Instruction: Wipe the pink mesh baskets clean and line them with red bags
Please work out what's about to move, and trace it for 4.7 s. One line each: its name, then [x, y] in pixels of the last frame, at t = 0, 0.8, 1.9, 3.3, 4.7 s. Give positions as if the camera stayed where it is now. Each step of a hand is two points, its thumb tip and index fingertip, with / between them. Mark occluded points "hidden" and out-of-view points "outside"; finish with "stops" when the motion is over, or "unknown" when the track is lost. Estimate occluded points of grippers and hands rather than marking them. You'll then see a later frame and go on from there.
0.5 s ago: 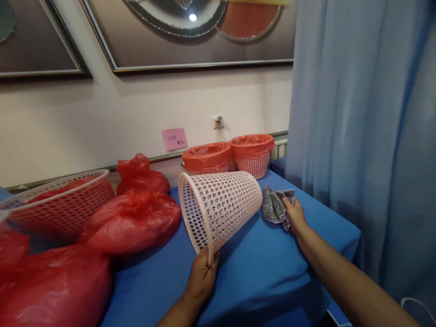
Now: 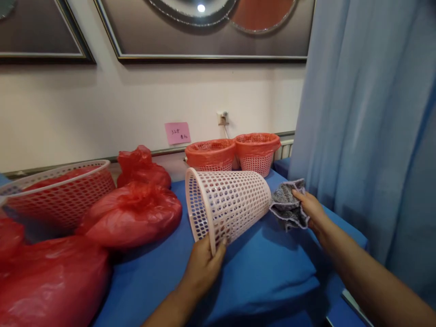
empty pink mesh basket: [226, 204] [219, 212] [212, 196] [220, 195] [220, 195]
grey cleaning cloth: [289, 204] [280, 208] [214, 208] [222, 219] [227, 218]
left hand: [227, 239]/[226, 224] [230, 268]/[229, 236] [224, 240]/[227, 230] [222, 243]/[223, 231] [228, 240]/[231, 227]
right hand: [290, 191]/[287, 191] [286, 212]/[285, 197] [217, 234]/[212, 221] [227, 246]/[215, 235] [235, 235]/[226, 223]

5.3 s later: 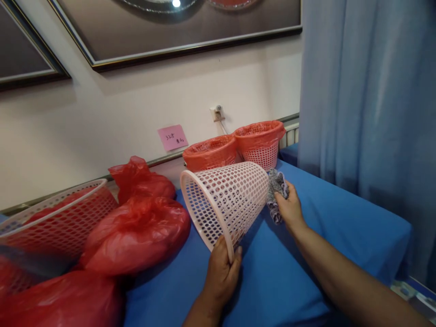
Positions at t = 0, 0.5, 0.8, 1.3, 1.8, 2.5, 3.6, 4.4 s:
grey cleaning cloth: [276, 193] [268, 185] [247, 197] [276, 187] [265, 186] [245, 202] [243, 216] [242, 229]
left hand: [240, 248]/[242, 230] [239, 247]/[244, 231] [239, 244]/[246, 232] [236, 245]/[239, 233] [237, 244]/[241, 231] [232, 236]/[233, 224] [243, 250]/[248, 235] [243, 248]/[245, 232]
right hand: [275, 190]/[280, 178] [272, 198]/[268, 181] [260, 220]/[251, 202] [275, 194]/[278, 178] [269, 202]/[263, 184] [259, 221]/[248, 204] [257, 237]/[244, 223] [256, 244]/[242, 232]

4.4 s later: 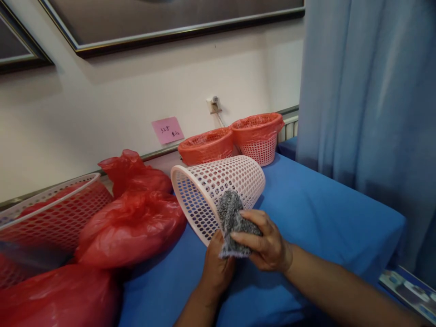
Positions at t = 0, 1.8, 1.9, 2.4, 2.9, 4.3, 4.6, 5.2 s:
grey cleaning cloth: [235, 224] hidden [253, 188] [270, 187] [238, 208] [243, 201] [248, 193] [269, 191]
left hand: [237, 243]/[240, 227] [231, 247]/[239, 234] [231, 248]/[239, 233] [229, 247]/[243, 231] [227, 239]/[229, 227] [231, 239]/[233, 228] [236, 242]/[241, 231] [234, 241]/[242, 234]

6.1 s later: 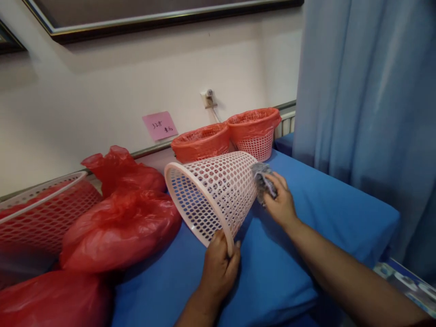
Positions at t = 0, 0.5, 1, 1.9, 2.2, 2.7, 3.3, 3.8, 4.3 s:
grey cleaning cloth: [263, 180] [271, 186] [234, 226] [268, 190] [242, 207] [266, 183] [240, 175] [232, 191] [228, 225]
left hand: [236, 243]/[239, 225] [233, 243]/[241, 230] [233, 240]/[232, 224] [238, 246]/[243, 233] [236, 248]/[243, 234] [233, 247]/[234, 225] [220, 240]/[223, 221] [224, 246]/[229, 223] [237, 246]/[233, 224]
right hand: [266, 195]/[262, 178] [270, 184]/[267, 172] [251, 244]/[233, 233] [267, 190]/[265, 176] [258, 224]/[247, 209] [267, 191]/[265, 176] [249, 191]/[238, 174] [249, 205]/[233, 192] [244, 244]/[223, 236]

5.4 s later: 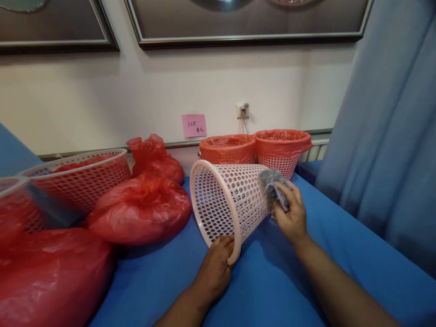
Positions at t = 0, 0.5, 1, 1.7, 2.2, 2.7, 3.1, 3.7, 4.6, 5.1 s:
grey cleaning cloth: [273, 188] [268, 194] [244, 216] [245, 235] [263, 193] [274, 187] [241, 227] [244, 225] [249, 212] [241, 226]
left hand: [235, 252]/[250, 243] [231, 250]/[236, 233] unknown
right hand: [277, 205]/[276, 187] [273, 210]/[268, 192] [258, 235]/[246, 220] [257, 263]/[241, 250] [269, 212]/[263, 195] [274, 204]/[272, 187] [253, 253]/[239, 237] [253, 247]/[241, 231] [266, 229]/[255, 215] [252, 240]/[239, 224]

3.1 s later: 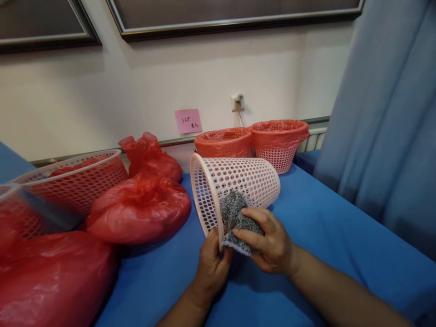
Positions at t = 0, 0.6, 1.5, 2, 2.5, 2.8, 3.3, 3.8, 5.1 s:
grey cleaning cloth: [237, 222] [240, 219] [246, 206] [238, 220] [258, 188] [240, 227] [261, 189] hidden [257, 191]
left hand: [234, 240]/[234, 224] [228, 242]/[238, 237] [226, 239]/[231, 229] [231, 242]/[238, 228] [229, 247]/[244, 234] [238, 248]/[239, 227] [234, 242]/[238, 228] [229, 238]/[237, 224] [227, 242]/[242, 229]
right hand: [251, 246]/[235, 232] [251, 240]/[237, 225] [263, 222]/[252, 208] [250, 233]/[235, 219] [266, 212]/[257, 192] [256, 250]/[237, 236] [266, 207]/[261, 189] unknown

